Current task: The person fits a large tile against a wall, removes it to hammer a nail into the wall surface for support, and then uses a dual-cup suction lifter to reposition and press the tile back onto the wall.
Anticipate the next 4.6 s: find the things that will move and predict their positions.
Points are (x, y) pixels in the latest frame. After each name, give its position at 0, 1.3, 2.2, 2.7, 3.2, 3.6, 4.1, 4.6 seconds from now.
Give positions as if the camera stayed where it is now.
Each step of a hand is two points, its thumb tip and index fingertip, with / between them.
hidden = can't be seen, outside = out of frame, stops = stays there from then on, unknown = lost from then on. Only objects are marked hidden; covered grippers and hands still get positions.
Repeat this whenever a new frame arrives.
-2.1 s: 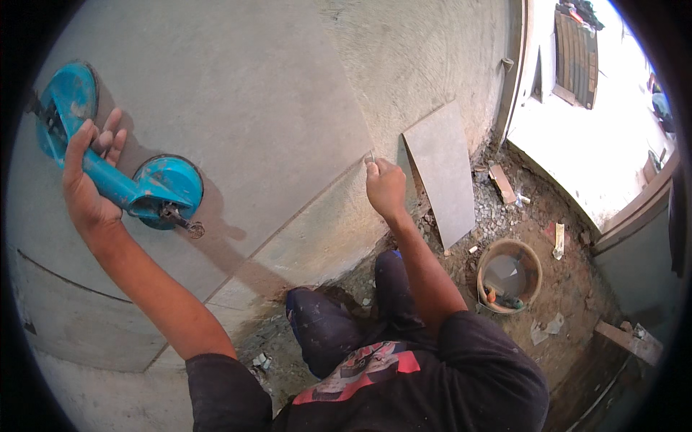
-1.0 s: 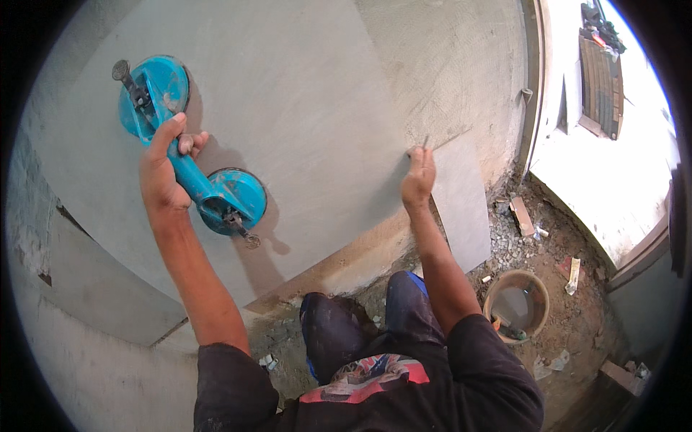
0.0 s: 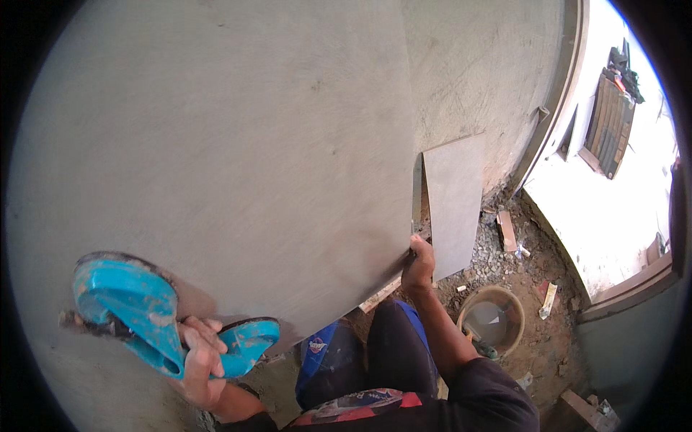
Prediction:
large grey tile: (222, 184) (242, 306) (241, 315) (241, 312) (242, 312) (246, 301) stops
blue dual-cup suction lifter: (173, 340) (231, 368) (226, 354) (223, 347) (223, 343) (231, 343) (235, 340) (235, 337)
left hand: (201, 350)/(183, 308) (260, 373)/(252, 371) (251, 362)/(244, 357) (247, 354)/(241, 351) (246, 350)/(241, 347) (251, 350)/(245, 346) (253, 347)/(248, 342) (249, 341)/(242, 332)
right hand: (415, 242)/(407, 238) (362, 278)/(358, 286) (350, 284)/(344, 289) (347, 285)/(340, 287) (347, 284)/(343, 290) (344, 289)/(347, 295) stops

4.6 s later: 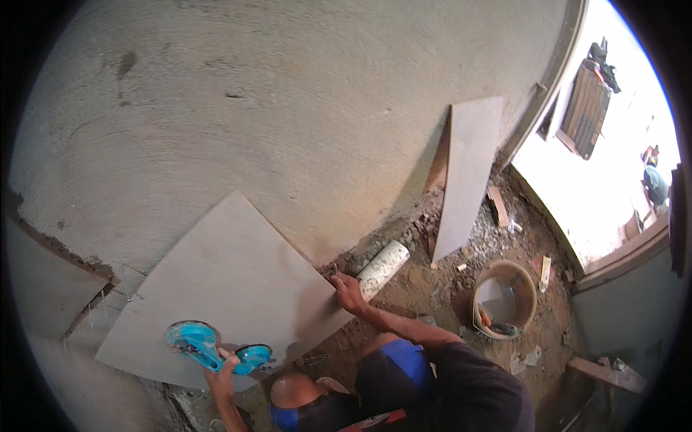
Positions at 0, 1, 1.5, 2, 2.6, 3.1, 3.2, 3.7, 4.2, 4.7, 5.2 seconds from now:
metal nail: hidden hidden (429, 307) (438, 210) (428, 130) (426, 131) (427, 133) (427, 133) (429, 134) (426, 130) (422, 129)
wooden-handled ball-peen hammer: hidden (465, 381) (465, 381) (465, 381) (458, 370) (461, 367) (460, 357) (448, 309) (453, 270) (528, 218) (470, 193)
left hand: (233, 358)/(221, 346) (220, 357)/(217, 356) (328, 318)/(331, 320) (442, 214)/(447, 219) (429, 125)/(432, 124) (424, 125)/(429, 126) (424, 125)/(429, 125) (424, 124)/(428, 126) (425, 125)/(429, 125) (416, 117)/(429, 124) (410, 115)/(426, 123)
right hand: (334, 277)/(338, 285) (451, 339)/(454, 334) (442, 318)/(441, 313) (448, 273)/(462, 257) (456, 366)/(467, 363) (455, 374)/(462, 372) (455, 371)/(460, 369) (445, 330)/(446, 324) (441, 299)/(440, 288) (482, 250)/(479, 224) (426, 223)/(430, 212)

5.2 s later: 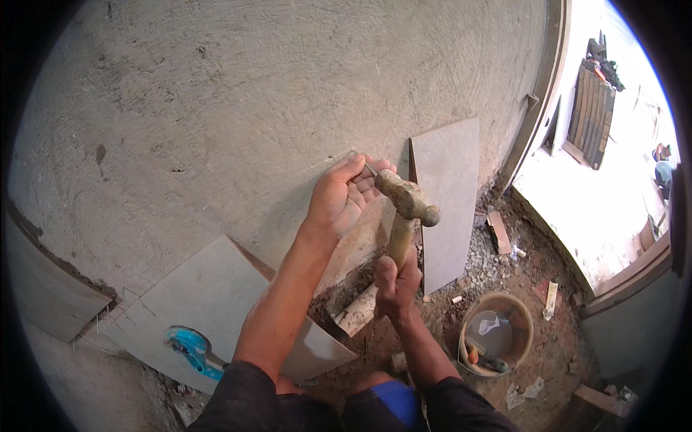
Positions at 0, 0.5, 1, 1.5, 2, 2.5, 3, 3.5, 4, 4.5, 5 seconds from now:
wooden-handled ball-peen hammer: (401, 232) (416, 238) (438, 256) (461, 289) (466, 300) (409, 226) (422, 230) (455, 260) (477, 301) (418, 238) (406, 230)
right hand: (385, 259)/(392, 247) (394, 266)/(397, 256) (400, 273)/(401, 257) (405, 285)/(402, 268) (410, 279)/(405, 265) (390, 253)/(395, 240) (392, 253)/(395, 248) (420, 278)/(409, 259) (425, 285)/(418, 258) (386, 257)/(389, 246) (384, 256)/(390, 247)

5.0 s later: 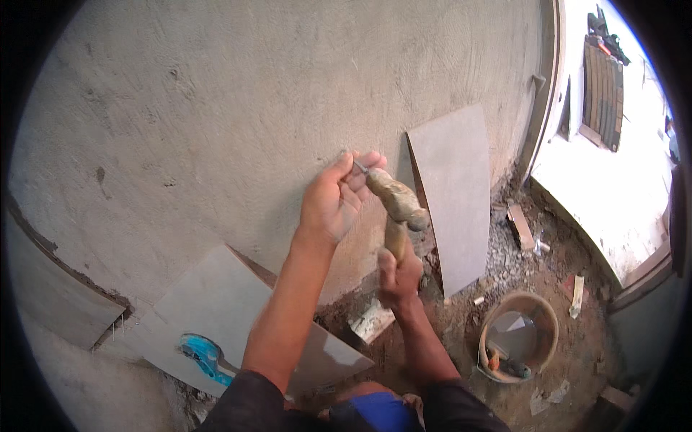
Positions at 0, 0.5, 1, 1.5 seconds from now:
wooden-handled ball-peen hammer: (396, 229) (425, 246) (426, 318) (418, 332)
left hand: (345, 149)/(356, 150) (344, 152)/(356, 153) (355, 150)/(368, 153) (261, 294)/(250, 280)
right hand: (384, 258)/(393, 249) (410, 262)/(403, 263) (425, 335)/(437, 333) (409, 329)/(418, 316)

